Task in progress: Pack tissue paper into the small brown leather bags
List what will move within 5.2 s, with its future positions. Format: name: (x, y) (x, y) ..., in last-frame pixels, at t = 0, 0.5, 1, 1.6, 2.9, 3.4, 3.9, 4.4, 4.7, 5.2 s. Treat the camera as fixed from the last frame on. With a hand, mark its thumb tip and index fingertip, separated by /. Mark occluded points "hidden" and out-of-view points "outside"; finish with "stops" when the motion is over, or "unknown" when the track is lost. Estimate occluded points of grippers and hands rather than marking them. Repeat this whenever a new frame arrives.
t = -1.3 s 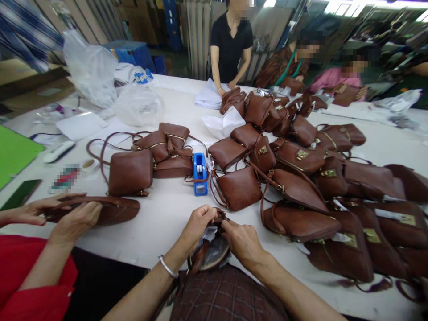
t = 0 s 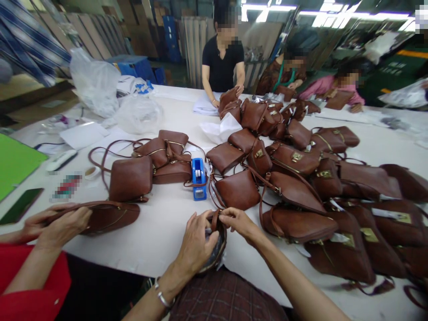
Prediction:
small brown leather bag: (214, 241) (217, 233) (215, 233) (217, 237) (217, 243) (216, 242) (214, 243) (217, 245) (209, 250) (209, 250)
left hand: (215, 234)/(212, 212) (216, 241)/(218, 212) (215, 241)/(217, 220) (215, 235)/(220, 228) (215, 239)/(221, 236) (209, 252)/(211, 251) (215, 259)/(216, 246) (221, 252)/(221, 236) (196, 260)/(198, 238) (194, 273)/(195, 247)
right hand: (221, 218)/(220, 218) (225, 223)/(222, 222) (224, 217)/(227, 217) (221, 230)/(219, 233) (224, 232)/(221, 235) (229, 233)/(231, 237) (228, 238)/(226, 244) (223, 241)/(221, 248) (227, 239)/(222, 245) (226, 239)/(225, 246)

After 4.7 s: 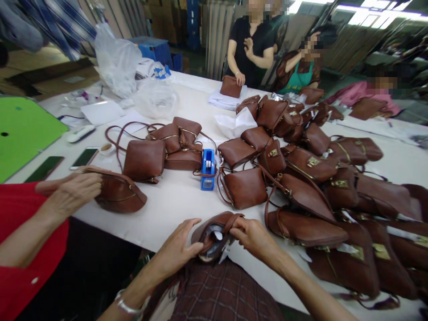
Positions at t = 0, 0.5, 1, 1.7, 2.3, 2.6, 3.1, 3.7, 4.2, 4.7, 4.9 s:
small brown leather bag: (215, 236) (215, 237) (222, 234) (230, 231) (230, 231) (223, 235) (220, 238) (222, 238) (232, 247) (223, 242) (225, 241)
left hand: (201, 244)/(204, 224) (198, 255)/(200, 232) (204, 238)/(212, 217) (229, 249)/(230, 233) (226, 242)/(230, 233) (221, 241)/(222, 229) (238, 243)/(225, 250) (222, 238)/(221, 237) (225, 247)/(224, 246) stops
right hand: (234, 229)/(228, 234) (233, 229)/(231, 236) (236, 225)/(236, 232) (239, 225)/(239, 231) (238, 224)/(241, 230) (229, 234)/(231, 235) (236, 229)/(236, 225) (232, 237)/(237, 233) (238, 244)/(239, 243) (240, 246)/(239, 248) (240, 243)/(240, 246)

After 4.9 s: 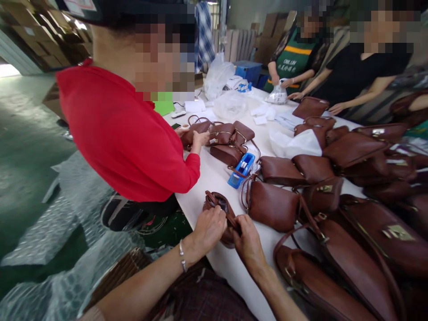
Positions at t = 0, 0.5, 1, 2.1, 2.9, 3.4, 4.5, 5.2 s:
small brown leather bag: (223, 218) (228, 221) (246, 225) (245, 223) (244, 216) (248, 215) (247, 211) (243, 212)
left hand: (222, 218)/(223, 220) (225, 216)/(225, 213) (240, 215)/(243, 216) (243, 221)/(242, 220) (234, 220)/(236, 212) (236, 219)/(243, 215) (242, 220)/(245, 217) (239, 214)/(242, 212)
right hand: (235, 229)/(233, 229) (240, 229)/(236, 231) (264, 224)/(258, 224) (256, 222)/(253, 221) (263, 220)/(257, 221) (252, 220)/(254, 225) (248, 216)/(245, 216) (246, 218)/(246, 223)

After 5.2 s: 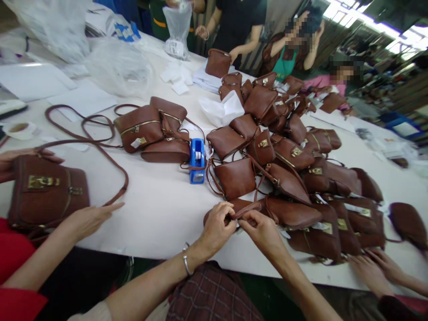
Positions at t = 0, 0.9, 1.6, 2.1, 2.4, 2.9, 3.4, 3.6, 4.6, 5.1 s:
small brown leather bag: (234, 215) (239, 224) (241, 227) (241, 229) (240, 221) (237, 230) (241, 229) (244, 226) (226, 226) (216, 239)
left hand: (233, 220)/(235, 218) (233, 235)/(230, 215) (240, 224)/(238, 218) (234, 231)/(236, 224) (237, 232)/(238, 224) (236, 248)/(234, 238) (230, 243)/(233, 238) (229, 242)/(233, 231) (211, 256)/(205, 236) (206, 257)/(201, 255)
right hand: (241, 220)/(242, 223) (244, 220)/(246, 224) (244, 222)/(241, 225) (245, 224)/(237, 224) (238, 219)/(234, 221) (244, 226)/(239, 228) (241, 231)/(242, 235) (237, 236)/(240, 242) (230, 239)/(234, 244) (220, 249)/(223, 253)

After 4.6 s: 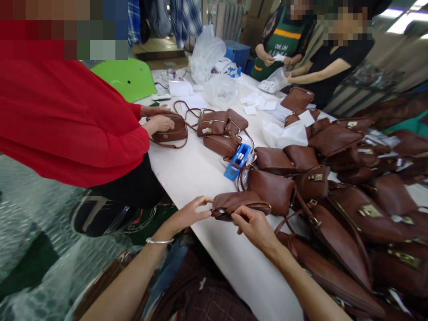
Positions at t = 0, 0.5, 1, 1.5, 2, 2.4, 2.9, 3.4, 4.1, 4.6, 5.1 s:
small brown leather bag: (237, 205) (224, 209) (225, 207) (224, 207) (219, 204) (224, 203) (223, 204) (220, 201) (221, 202) (222, 202) (224, 197)
left hand: (215, 215)/(217, 204) (210, 217)/(207, 213) (215, 218)/(214, 207) (214, 216)/(214, 206) (213, 210)/(215, 203) (214, 205)/(219, 203) (220, 204)/(214, 211) (212, 217)/(212, 211) (211, 221)/(212, 201) (212, 215)/(206, 212) (216, 211)/(212, 202)
right hand: (235, 215)/(236, 223) (224, 216)/(224, 222) (226, 211)/(227, 218) (224, 207)/(229, 214) (221, 203)/(221, 209) (222, 207)/(219, 209) (223, 209)/(219, 208) (222, 202)/(220, 205) (217, 203)/(216, 209) (220, 205)/(222, 212) (221, 200)/(224, 207)

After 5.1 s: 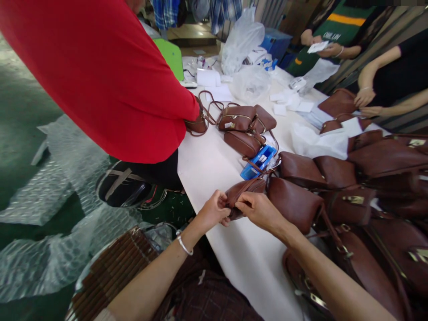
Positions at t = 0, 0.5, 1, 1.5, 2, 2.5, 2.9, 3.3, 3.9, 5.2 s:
small brown leather bag: (241, 198) (237, 193) (242, 200) (240, 200) (241, 201) (239, 201) (240, 204) (239, 205) (238, 198) (232, 209)
left hand: (230, 211)/(226, 201) (223, 207)/(221, 196) (224, 201)/(228, 189) (225, 201)/(227, 189) (224, 200)/(227, 189) (230, 206)/(232, 195) (230, 217)/(233, 198) (223, 213)/(231, 202) (218, 220)/(218, 210) (219, 218)/(217, 212)
right hand: (238, 201)/(240, 210) (232, 200)/(234, 208) (257, 194)/(252, 184) (259, 199)/(262, 196) (262, 199)/(263, 199) (249, 194)/(243, 192) (234, 212)/(242, 210) (238, 215)/(237, 210) (225, 214)/(219, 207) (234, 221)/(224, 205)

